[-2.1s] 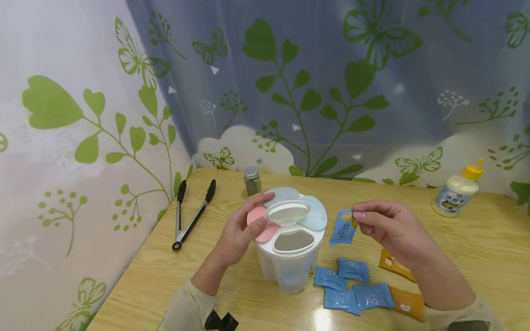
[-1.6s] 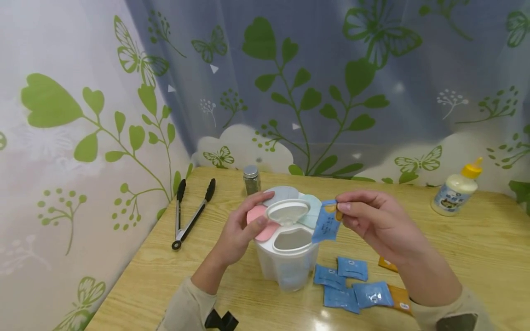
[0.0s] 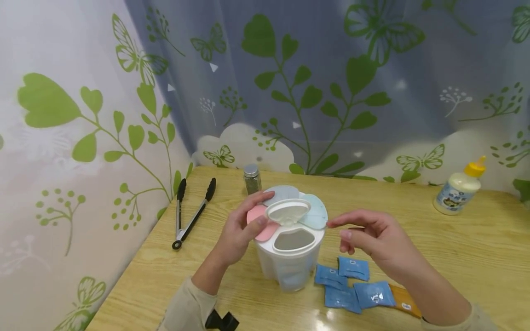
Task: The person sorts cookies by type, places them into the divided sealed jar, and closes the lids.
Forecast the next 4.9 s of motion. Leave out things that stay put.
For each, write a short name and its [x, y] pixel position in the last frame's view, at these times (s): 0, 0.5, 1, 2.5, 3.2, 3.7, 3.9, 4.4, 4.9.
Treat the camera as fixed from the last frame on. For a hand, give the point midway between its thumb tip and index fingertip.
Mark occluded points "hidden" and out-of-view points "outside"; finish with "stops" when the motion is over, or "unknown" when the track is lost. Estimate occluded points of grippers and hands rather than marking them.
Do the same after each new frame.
blue cookie packet: [374, 294] [374, 294] [374, 294] [376, 295] [377, 290] [368, 283] [363, 273] [348, 251] [320, 228]
right hand: [333, 225] [347, 238] [362, 256] [363, 279] [364, 262] [356, 254] [354, 248] [346, 230] [323, 212]

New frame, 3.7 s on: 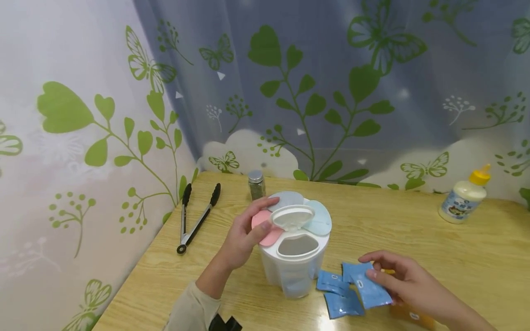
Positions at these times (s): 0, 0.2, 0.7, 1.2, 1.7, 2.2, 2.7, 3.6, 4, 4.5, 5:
blue cookie packet: [372, 290] [367, 279] [352, 256] [324, 232] [308, 226] [299, 240] hidden hidden hidden hidden hidden
right hand: [360, 260] [358, 254] [350, 235] [327, 217] [317, 215] [307, 231] [312, 234] [345, 237] [350, 246] [349, 258] [344, 263]

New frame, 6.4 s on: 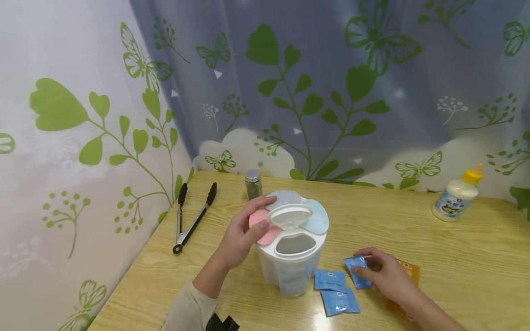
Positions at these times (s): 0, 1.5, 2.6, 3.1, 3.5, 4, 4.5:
blue cookie packet: [358, 272] [358, 262] [353, 252] [338, 244] [318, 233] [302, 226] [293, 235]
right hand: [348, 257] [352, 244] [349, 233] [336, 225] [319, 216] [308, 214] [303, 226]

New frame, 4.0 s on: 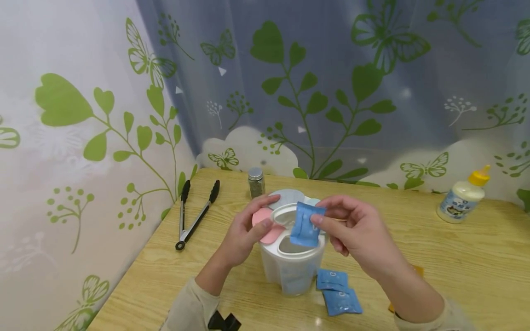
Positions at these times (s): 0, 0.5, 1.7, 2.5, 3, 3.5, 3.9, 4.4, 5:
blue cookie packet: [307, 225] [298, 235] hidden hidden hidden hidden hidden hidden hidden
blue cookie packet: [332, 280] [332, 280] [332, 280] [332, 280] [332, 280] [332, 281] [336, 279] [340, 273] [345, 260]
right hand: [312, 213] [307, 226] [330, 232] [336, 253] [331, 260] [329, 268] [331, 267] [335, 259] [345, 247]

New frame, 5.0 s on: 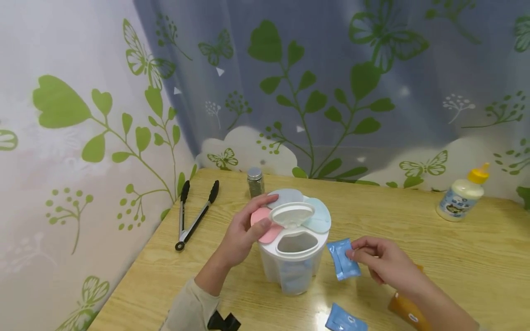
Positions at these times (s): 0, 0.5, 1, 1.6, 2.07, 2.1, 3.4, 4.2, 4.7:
blue cookie packet: [344, 259] [347, 248] [354, 233] [331, 222] [303, 231] [305, 232] hidden hidden hidden
right hand: [344, 246] [349, 237] [351, 220] [337, 215] [312, 227] [311, 228] [339, 255] [336, 294] [337, 302]

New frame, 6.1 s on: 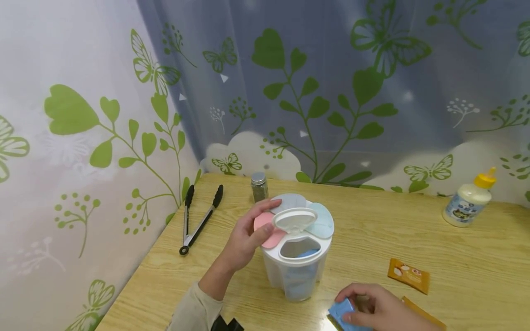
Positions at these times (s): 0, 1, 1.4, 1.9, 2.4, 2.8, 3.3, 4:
blue cookie packet: [348, 317] [356, 294] [353, 273] [331, 244] [302, 226] [303, 253] [303, 253] hidden
right hand: [338, 300] [347, 274] [346, 254] [329, 229] [308, 217] [311, 231] [321, 224] [314, 218]

